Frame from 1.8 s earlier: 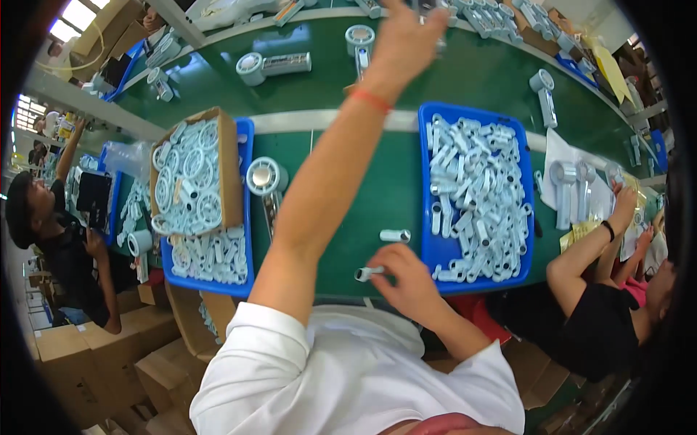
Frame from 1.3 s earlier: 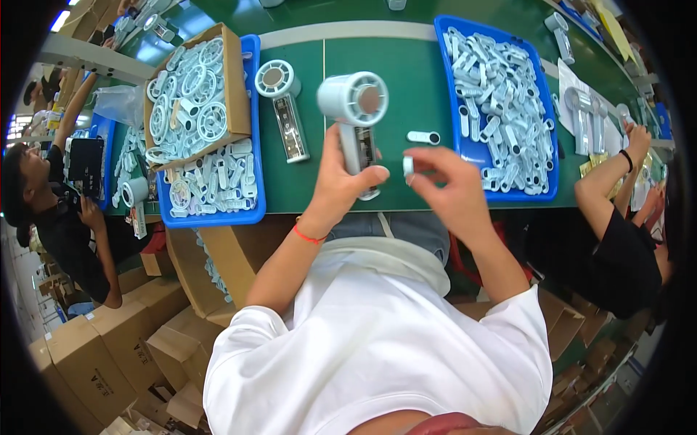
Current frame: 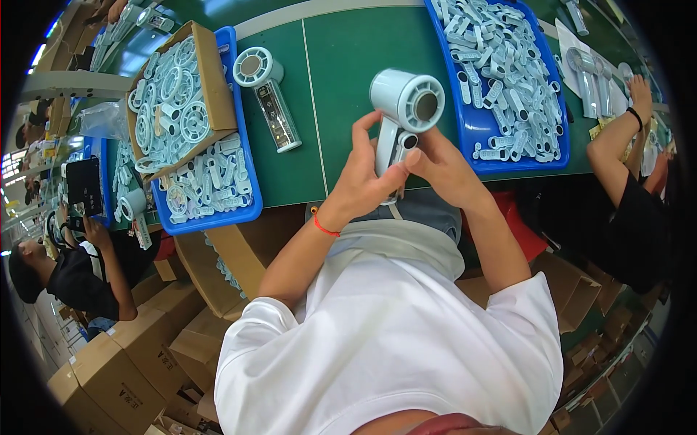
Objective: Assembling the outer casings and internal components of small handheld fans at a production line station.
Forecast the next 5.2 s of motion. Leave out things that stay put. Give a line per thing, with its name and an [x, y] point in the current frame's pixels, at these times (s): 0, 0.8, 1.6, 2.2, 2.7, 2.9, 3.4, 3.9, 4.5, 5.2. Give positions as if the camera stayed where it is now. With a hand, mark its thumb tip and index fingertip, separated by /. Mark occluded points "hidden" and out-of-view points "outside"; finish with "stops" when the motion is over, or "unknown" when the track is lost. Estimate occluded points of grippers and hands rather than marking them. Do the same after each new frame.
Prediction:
pale blue handheld fan: [401, 128] [375, 140] [380, 146] [351, 39] outside stops
pale blue handheld fan: outside outside outside outside outside outside outside [286, 106] [373, 115] [383, 117]
small oblong fan button cover: [403, 150] hidden hidden [352, 56] outside outside stops
small oblong fan button cover: hidden hidden hidden hidden [505, 113] [501, 112] [499, 134] [422, 130] [395, 141] [397, 140]
left hand: [404, 165]/[378, 116] [382, 165]/[388, 127] [388, 167]/[343, 113] [389, 79]/[366, 55] outside outside outside [338, 125]/[309, 84] [397, 167]/[370, 112] [399, 159]/[376, 122]
right hand: [401, 150]/[396, 122] [404, 167]/[396, 127] [409, 167]/[408, 121] [494, 106]/[480, 86] [504, 117]/[499, 104] [495, 122]/[496, 101] [491, 142]/[489, 115] [429, 134]/[419, 107] [400, 148]/[399, 123] [398, 142]/[402, 128]

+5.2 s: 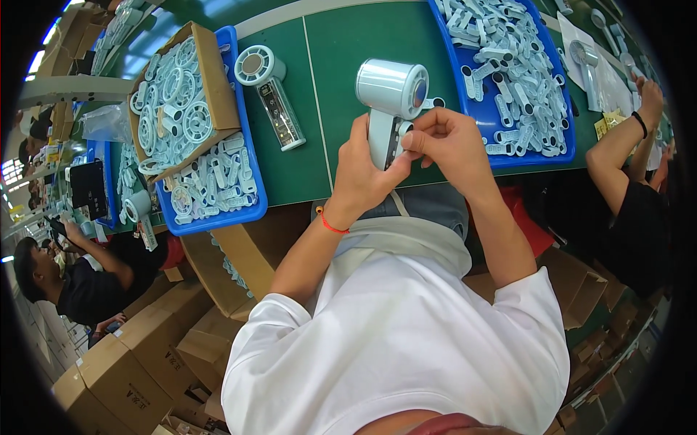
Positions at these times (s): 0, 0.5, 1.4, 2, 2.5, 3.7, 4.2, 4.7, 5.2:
pale blue handheld fan: [387, 113] [401, 128] [433, 144] [431, 145] [368, 165] [386, 134] [398, 112] outside outside
pale blue handheld fan: hidden hidden outside outside [340, 34] stops
small oblong fan button cover: [402, 137] [404, 148] hidden hidden hidden [407, 157] [409, 134] outside outside
left hand: [404, 156]/[380, 118] [405, 162]/[403, 144] outside [399, 17]/[387, 12] [377, 150]/[373, 115] [389, 156]/[339, 97] [421, 158]/[396, 106] outside outside
right hand: [403, 139]/[406, 125] [404, 142]/[386, 127] [397, 168]/[404, 124] [404, 152]/[398, 133] [402, 169]/[384, 129] [408, 169]/[418, 122] [412, 147]/[406, 114] [501, 104]/[510, 80] [503, 102]/[505, 87]

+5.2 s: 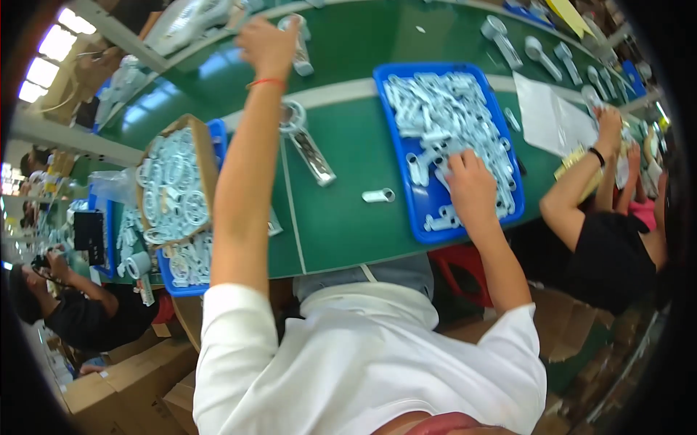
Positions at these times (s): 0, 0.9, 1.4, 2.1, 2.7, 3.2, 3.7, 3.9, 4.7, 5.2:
pale blue handheld fan: [304, 141] [297, 213] [305, 225] [327, 215] [336, 209] [344, 220] [349, 225] [334, 274] [316, 243] [332, 243]
small oblong fan button cover: [444, 176] [354, 252] [369, 251] [340, 235] [342, 234] [342, 241] hidden hidden hidden hidden
left hand: [301, 26]/[260, 25] [324, 218]/[304, 189] [334, 233]/[325, 209] [358, 241]/[338, 196] [367, 241]/[335, 196] [360, 243]/[348, 213] [364, 250]/[345, 205] [359, 262]/[328, 228] [378, 302]/[384, 299] [345, 248]/[344, 219]
right hand: [452, 177]/[453, 163] [366, 234]/[367, 227] [392, 249]/[388, 237] [359, 228]/[359, 209] [359, 229]/[364, 217] [353, 231]/[351, 211] [341, 248]/[346, 203] [331, 262]/[323, 228] [345, 238]/[333, 215] [364, 243]/[354, 215]

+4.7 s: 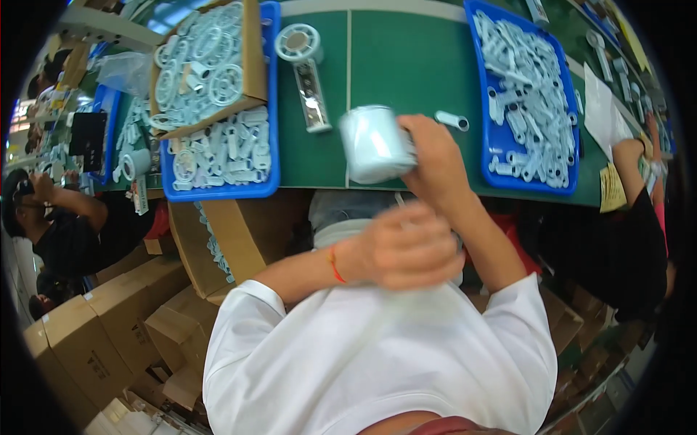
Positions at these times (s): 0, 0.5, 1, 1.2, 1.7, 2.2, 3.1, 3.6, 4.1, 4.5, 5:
pale blue handheld fan: [383, 147] [405, 151] [403, 149] [405, 146] [427, 113] [424, 121] outside outside outside hidden hidden
pale blue handheld fan: [305, 73] [305, 73] [305, 73] [305, 73] [305, 73] [305, 73] [305, 73] [304, 69] [385, 85] [399, 112] [409, 116]
small oblong fan button cover: hidden hidden hidden hidden [433, 132] [431, 141] [446, 7] outside outside hidden hidden
small oblong fan button cover: hidden hidden hidden hidden hidden hidden hidden [421, 175] [440, 164] [427, 144] [427, 143]
left hand: [435, 240]/[448, 237] [399, 168]/[411, 132] [399, 170]/[410, 134] [400, 169]/[411, 130] [429, 159]/[411, 111] [424, 161]/[411, 116] outside [329, 93]/[289, 85] [394, 125]/[359, 77] [425, 165]/[392, 104] [432, 169]/[394, 105]
right hand: [402, 157]/[395, 126] [420, 169]/[422, 131] [422, 169]/[419, 131] [422, 168]/[419, 134] [429, 158]/[424, 129] [425, 165]/[423, 132] [511, 121]/[511, 115] [422, 183]/[418, 168] [445, 173]/[441, 151] [431, 152]/[429, 126] [428, 148]/[432, 130]

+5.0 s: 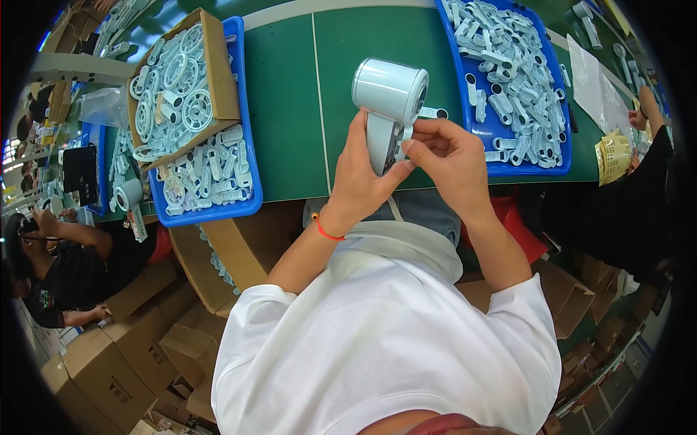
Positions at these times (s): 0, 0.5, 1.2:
pale blue handheld fan: [384, 115] [388, 114] [411, 125]
small oblong fan button cover: [405, 140] [403, 138] [414, 153]
left hand: [414, 166]/[368, 106] [401, 158]/[370, 112] [413, 178]/[395, 121]
right hand: [406, 146]/[409, 126] [402, 144]/[407, 136] [393, 153]/[391, 117]

